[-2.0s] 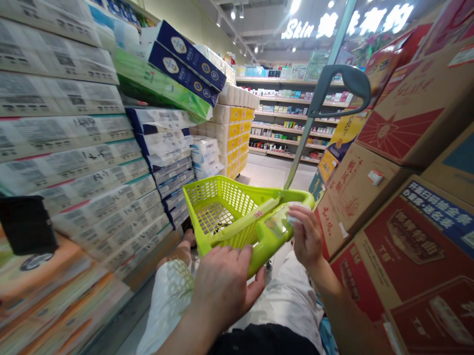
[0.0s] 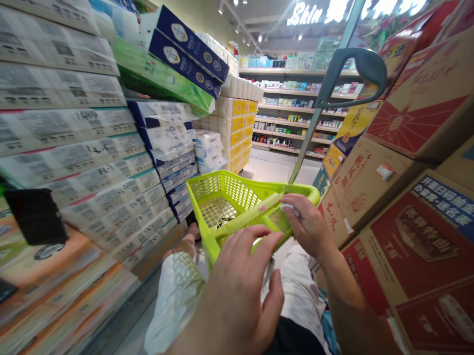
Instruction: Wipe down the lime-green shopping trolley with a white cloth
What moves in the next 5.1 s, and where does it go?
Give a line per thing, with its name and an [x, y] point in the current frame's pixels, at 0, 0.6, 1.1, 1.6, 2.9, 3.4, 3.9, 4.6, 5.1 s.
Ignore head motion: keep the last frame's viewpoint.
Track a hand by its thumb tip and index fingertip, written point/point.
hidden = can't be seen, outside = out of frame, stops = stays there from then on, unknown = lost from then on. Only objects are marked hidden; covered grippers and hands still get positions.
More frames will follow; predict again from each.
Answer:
lime-green shopping trolley: [241, 211] [242, 210] [242, 209] [243, 202] [256, 203] [257, 203] [255, 203] [248, 199] [247, 199]
white cloth: [289, 207] [277, 211] [283, 207] [296, 204] [293, 218] [305, 228] [296, 238] [288, 185] [280, 185]
left hand: [275, 273]/[285, 244] [268, 260]/[269, 235] [261, 253]/[263, 231] [243, 237]/[247, 221] [247, 222]/[252, 196] [261, 232]/[262, 223] [280, 255]/[284, 230] [261, 248]/[270, 238] [250, 247]/[259, 239]
right hand: [282, 213]/[273, 207] [271, 218]/[261, 211] [282, 210]/[274, 205] [294, 202]/[286, 197] [290, 219]/[283, 213] [305, 231]/[295, 224] [307, 237]/[298, 225] [308, 154]/[287, 152] [292, 159]/[275, 162]

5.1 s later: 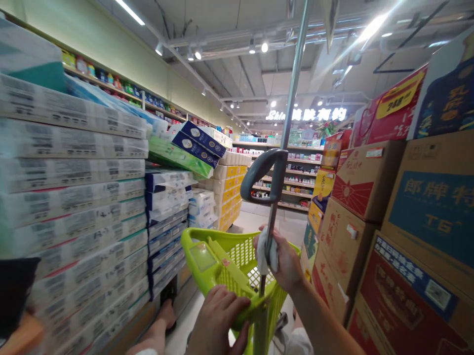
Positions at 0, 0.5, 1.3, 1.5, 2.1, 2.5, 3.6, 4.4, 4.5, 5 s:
lime-green shopping trolley: [241, 264] [241, 266] hidden hidden [248, 274] [250, 274] [253, 274] [259, 266] [259, 265] [250, 267]
white cloth: [266, 250] [264, 276] [280, 191] [283, 179] [246, 171] [230, 197] [267, 202] [296, 168] [293, 153] [263, 215]
right hand: [273, 229]/[262, 231] [263, 283]/[260, 274] [288, 178]/[283, 174] [285, 168]/[282, 162] [250, 185]/[228, 175] [238, 202]/[216, 195] [268, 230]/[262, 231] [289, 181]/[290, 166] [287, 161]/[289, 147] [260, 212]/[258, 205]

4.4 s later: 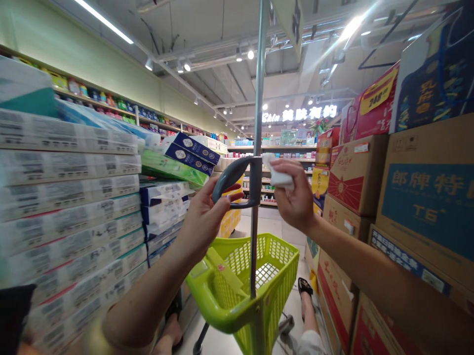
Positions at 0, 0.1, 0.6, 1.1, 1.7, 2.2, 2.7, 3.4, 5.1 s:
lime-green shopping trolley: [246, 274] [246, 273] [239, 275] [239, 267] [239, 269] [236, 275] [237, 276] [239, 278] hidden
white cloth: [278, 173] [275, 158] [254, 220] [240, 291] [239, 293] [243, 300] [242, 307] [226, 319] [230, 321]
left hand: [237, 198]/[236, 180] [237, 197]/[236, 180] [217, 196]/[218, 183] [234, 275]/[231, 259] [227, 285]/[227, 272] [221, 297]/[222, 278] [218, 306]/[217, 289] [221, 313]/[218, 293] unknown
right hand: [274, 186]/[272, 172] [271, 167]/[271, 153] [251, 217]/[249, 211] [243, 301]/[232, 286] [239, 304]/[231, 288] [243, 310]/[236, 295] [239, 320]/[232, 300] [229, 332]/[220, 311] [232, 344]/[229, 322]

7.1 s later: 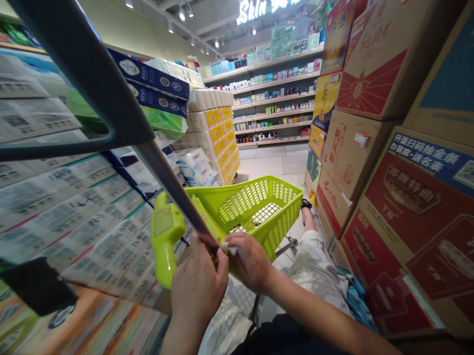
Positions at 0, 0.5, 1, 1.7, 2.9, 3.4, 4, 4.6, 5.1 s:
white cloth: [232, 248] [240, 241] [237, 238] [232, 242] [229, 240] [231, 238] [237, 231] [239, 236] [239, 237]
left hand: [216, 248]/[208, 239] [216, 250]/[206, 236] [214, 251]/[207, 241] [212, 250]/[203, 237] [202, 246]/[190, 234] [198, 246]/[185, 233] [232, 258]/[229, 231] [231, 256]/[233, 238] [230, 258]/[232, 239]
right hand: [235, 253]/[228, 246] [238, 241]/[234, 232] [234, 243]/[227, 231] [232, 245]/[225, 240] [230, 238]/[223, 239] [232, 237]/[226, 237] [235, 240]/[230, 236] [240, 236]/[234, 234] [242, 236]/[235, 235]

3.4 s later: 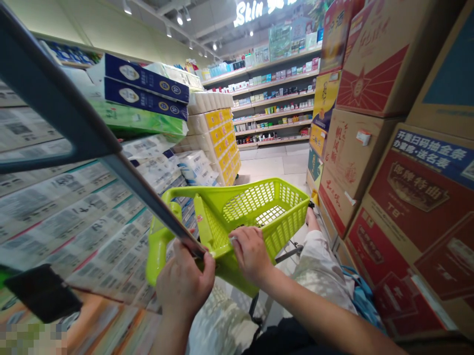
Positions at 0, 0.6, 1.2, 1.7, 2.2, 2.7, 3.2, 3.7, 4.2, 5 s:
white cloth: [235, 241] [241, 233] [242, 238] [242, 239] [245, 240] [240, 243] [234, 248] [237, 245] [237, 245] [252, 235]
left hand: [202, 249]/[188, 236] [236, 261]/[233, 234] [235, 259]/[237, 240] [234, 261]/[236, 241] [233, 262]/[234, 243] [231, 263]/[233, 246] [230, 264]/[231, 248] [232, 263]/[233, 247] stops
right hand: [235, 239]/[229, 239] [239, 242]/[233, 239] [244, 238]/[238, 236] [245, 238]/[239, 237] [247, 240]/[242, 238] [242, 244]/[235, 243] [240, 246]/[232, 244] [242, 244]/[234, 243] [241, 245]/[235, 243] [251, 237]/[245, 237]

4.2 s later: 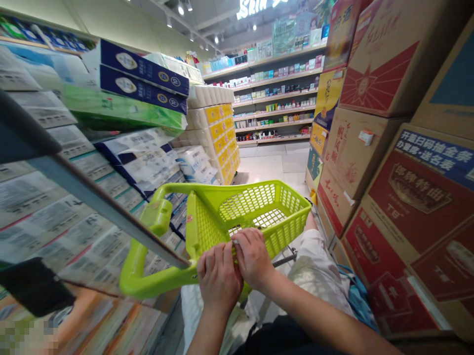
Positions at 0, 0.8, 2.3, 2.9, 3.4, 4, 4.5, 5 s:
white cloth: [236, 242] [251, 232] [263, 226] [269, 228] [268, 227] [260, 231] [261, 232] [272, 229]
left hand: [230, 260]/[232, 243] [231, 260]/[233, 243] [239, 258]/[240, 240] [252, 262]/[249, 241] [247, 259]/[248, 239] [234, 256]/[237, 240] [223, 250]/[225, 239] [221, 248]/[223, 236]
right hand: [240, 242]/[233, 240] [250, 234]/[243, 234] [262, 227]/[256, 226] [268, 228]/[262, 227] [268, 227]/[262, 226] [262, 231]/[256, 229] [262, 231]/[257, 229] [271, 229]/[265, 227]

